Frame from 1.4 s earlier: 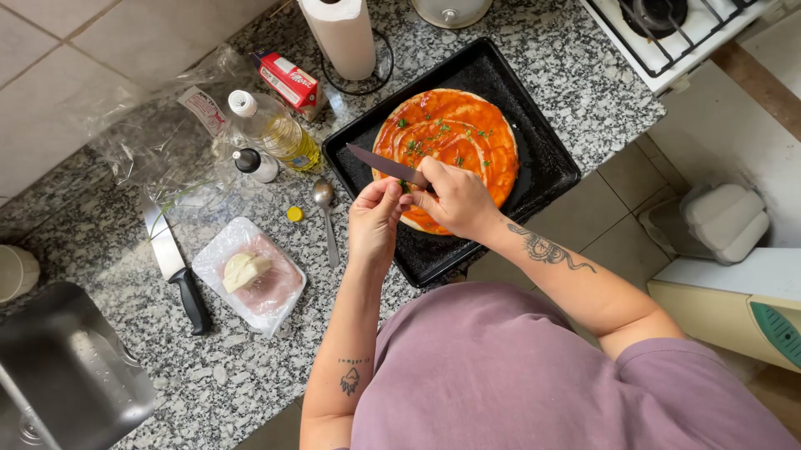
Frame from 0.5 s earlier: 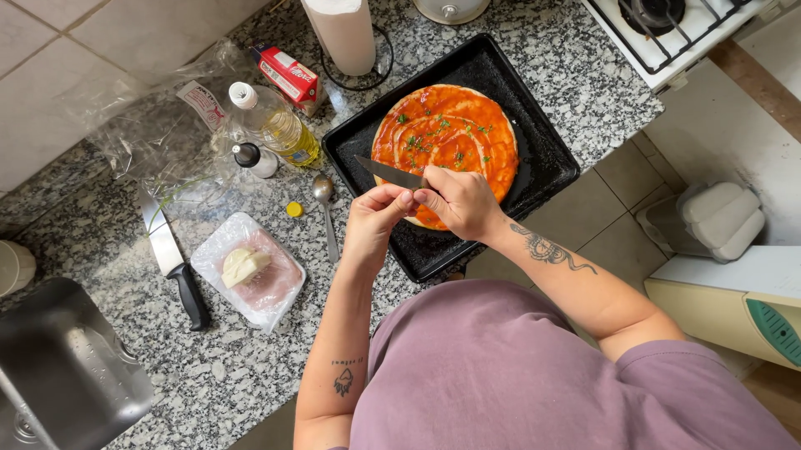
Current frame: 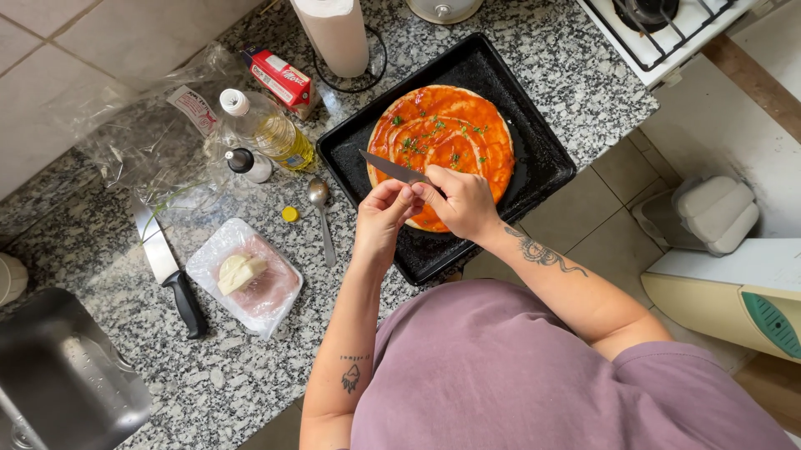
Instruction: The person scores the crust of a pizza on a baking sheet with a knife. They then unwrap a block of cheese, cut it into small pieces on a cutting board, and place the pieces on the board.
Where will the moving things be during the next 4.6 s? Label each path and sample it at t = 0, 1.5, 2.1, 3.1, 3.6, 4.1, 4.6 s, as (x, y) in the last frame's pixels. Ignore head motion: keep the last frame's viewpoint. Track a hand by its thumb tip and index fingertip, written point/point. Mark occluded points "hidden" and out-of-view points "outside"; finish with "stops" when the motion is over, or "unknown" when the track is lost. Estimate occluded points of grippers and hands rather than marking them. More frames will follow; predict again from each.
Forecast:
small black-handled knife: (404, 174) (383, 107) (403, 173) (422, 186) (429, 166) (503, 138) (478, 68)
leafy green herb sprig: (411, 185) (353, 231) (397, 204) (436, 201) (433, 184) (392, 200) (384, 208)
left hand: (411, 187)/(411, 187) (348, 232)/(348, 223) (389, 200)/(393, 193) (434, 202)/(435, 203) (431, 189)/(432, 187) (386, 197)/(389, 196) (379, 207)/(381, 204)
right hand: (415, 184)/(439, 196) (396, 131)/(400, 120) (417, 197)/(431, 186) (441, 200)/(464, 207) (440, 176)/(458, 193) (504, 152)/(507, 145) (479, 89)/(481, 83)

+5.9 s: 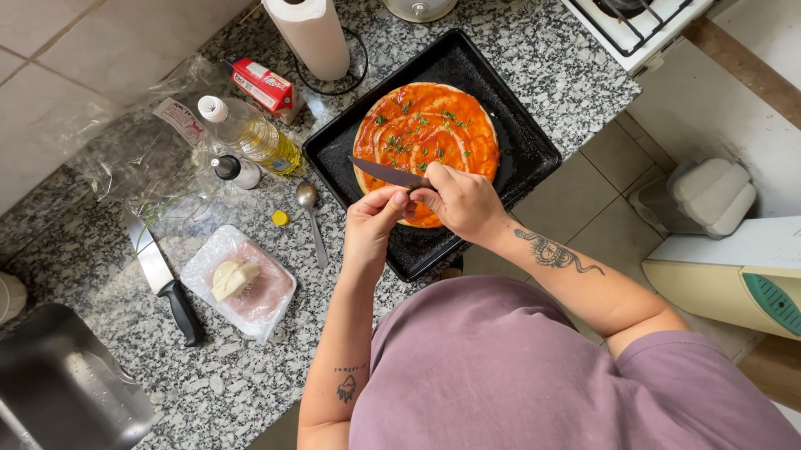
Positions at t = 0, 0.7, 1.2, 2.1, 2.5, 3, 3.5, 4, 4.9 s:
small black-handled knife: (398, 177) (395, 177) (428, 153) (409, 171) (398, 183) (404, 179) (401, 174) (431, 116) (399, 158)
leafy green herb sprig: (409, 193) (408, 189) (418, 179) (399, 195) (414, 195) (419, 191) (420, 181) (407, 177) (409, 167)
left hand: (404, 192)/(409, 192) (405, 188)/(409, 192) (414, 178)/(417, 178) (392, 196)/(393, 187) (405, 196)/(409, 196) (408, 194)/(415, 192) (414, 187)/(416, 185) (398, 185)/(395, 176) (408, 174)/(379, 143)
right hand: (412, 194)/(435, 189) (409, 188)/(431, 194) (438, 157)/(448, 164) (419, 194)/(437, 184) (413, 202)/(435, 194) (415, 195)/(440, 190) (419, 185)/(440, 189) (442, 137)/(449, 123) (410, 175)/(437, 170)

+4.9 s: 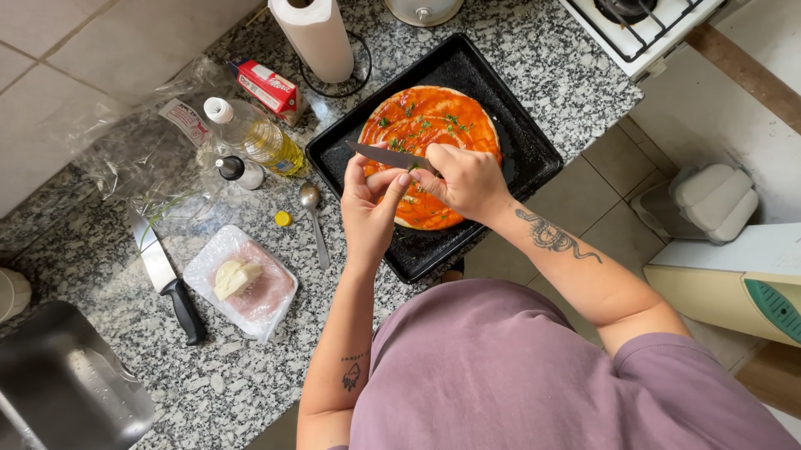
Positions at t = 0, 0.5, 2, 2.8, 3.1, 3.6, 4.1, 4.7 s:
small black-handled knife: (400, 160) (428, 184) (445, 88) (452, 100) (438, 138) (406, 157) (303, 241) (303, 245)
leafy green herb sprig: (411, 169) (426, 187) (373, 153) hidden hidden hidden hidden hidden
thin green herb stems: (160, 212) (160, 212) (160, 212) hidden hidden hidden hidden (61, 218)
left hand: (409, 176)/(381, 145) (442, 192)/(422, 163) (372, 157)/(374, 151) (411, 177)/(406, 170) (411, 202)/(403, 195) (344, 257)/(342, 262) (202, 315)/(191, 309) (149, 193)/(133, 192)
right hand: (411, 177)/(438, 173) (442, 183)/(460, 199) (466, 102)/(454, 85) (475, 121)/(474, 106) (457, 146)/(450, 126) (414, 184)/(415, 161) (326, 280)/(300, 259) (286, 268)/(279, 253)

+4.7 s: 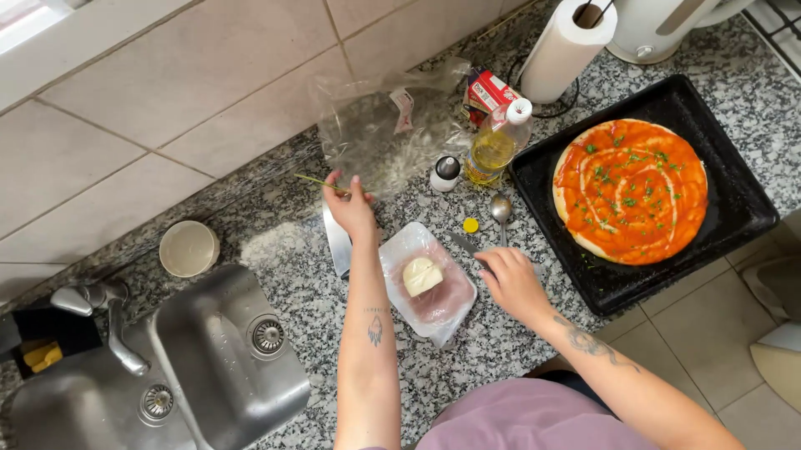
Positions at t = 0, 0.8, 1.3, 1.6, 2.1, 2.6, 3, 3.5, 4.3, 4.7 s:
thin green herb stems: (330, 185) (365, 189) (354, 200) (363, 194) hidden hidden hidden hidden hidden hidden
clear plastic bag with label: (386, 125) (356, 151) (341, 170) (347, 165) (363, 218) (600, 291) outside outside outside outside
left hand: (354, 177)/(339, 173) (347, 201)/(347, 182) (366, 219)/(350, 204) (321, 246)/(316, 242) (393, 231)/(393, 215) (584, 254)/(593, 248) outside outside outside outside
right hand: (481, 272)/(474, 256) (375, 209)/(355, 206) (378, 217)/(364, 211) (380, 206)/(365, 202) (410, 245)/(416, 221) (611, 352)/(623, 302) outside outside outside outside

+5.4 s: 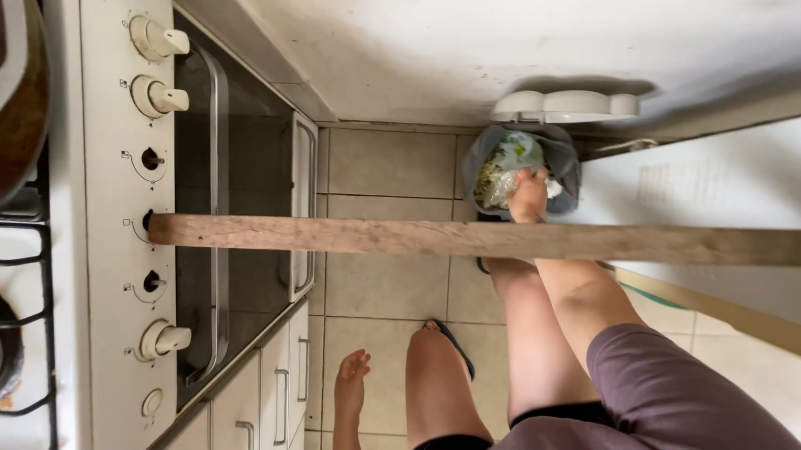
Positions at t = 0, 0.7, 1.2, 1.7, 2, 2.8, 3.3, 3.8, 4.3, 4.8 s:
clear plastic bag with label: (511, 186) (486, 193) hidden hidden hidden hidden hidden hidden hidden hidden
white pedal bin lid: (566, 105) (553, 114) (517, 241) hidden hidden hidden hidden hidden hidden hidden
left hand: (363, 356)/(365, 352) (355, 395)/(363, 387) outside outside outside outside outside outside outside outside
right hand: (515, 192)/(519, 183) (500, 146)/(524, 106) (422, 415)/(411, 405) outside outside outside outside outside outside outside

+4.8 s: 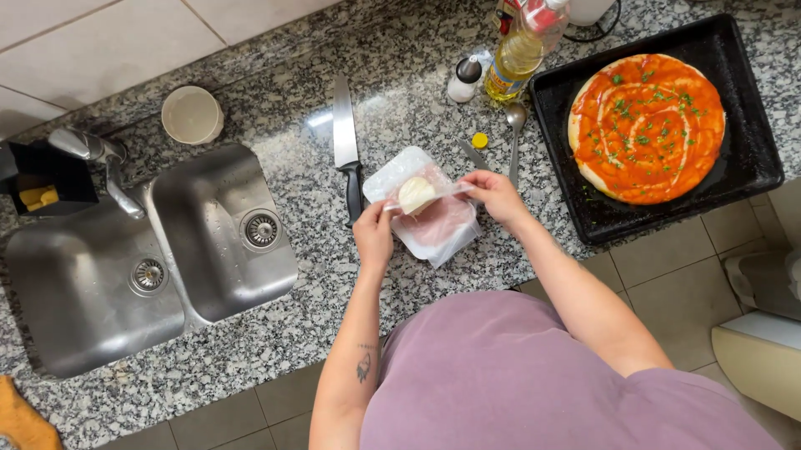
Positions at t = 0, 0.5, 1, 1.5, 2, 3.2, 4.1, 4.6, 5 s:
small black-handled knife: (482, 169) (482, 169) (482, 169) (482, 169) (482, 169) (500, 177) (480, 181) stops
large chef's knife: (347, 155) (347, 155) (347, 155) (347, 155) (347, 155) (347, 155) (438, 136) (464, 187) (440, 200)
white foam tray: (421, 204) (432, 196) (428, 189) (430, 190) (425, 192) (415, 186) stops
ham slices in plastic sheet: (432, 216) (440, 204) (437, 192) (439, 193) (446, 197) (423, 205) (407, 209) stops
clear cling film: (425, 196) (417, 163) (416, 139) stops
left hand: (391, 206)/(398, 205) (384, 156)/(392, 160) (369, 187)/(362, 169) (384, 208)/(380, 197) (431, 199)/(414, 180) (414, 206)/(390, 164) (422, 230)/(412, 219) (383, 225)/(374, 228) (377, 203)/(372, 188)
right hand: (462, 188)/(456, 183) (437, 151)/(436, 153) (479, 182)/(480, 170) (477, 216)/(480, 211) (472, 218)/(477, 216) (510, 197)/(510, 185) (442, 188)/(436, 182) (485, 219)/(485, 208) (464, 225)/(463, 213)

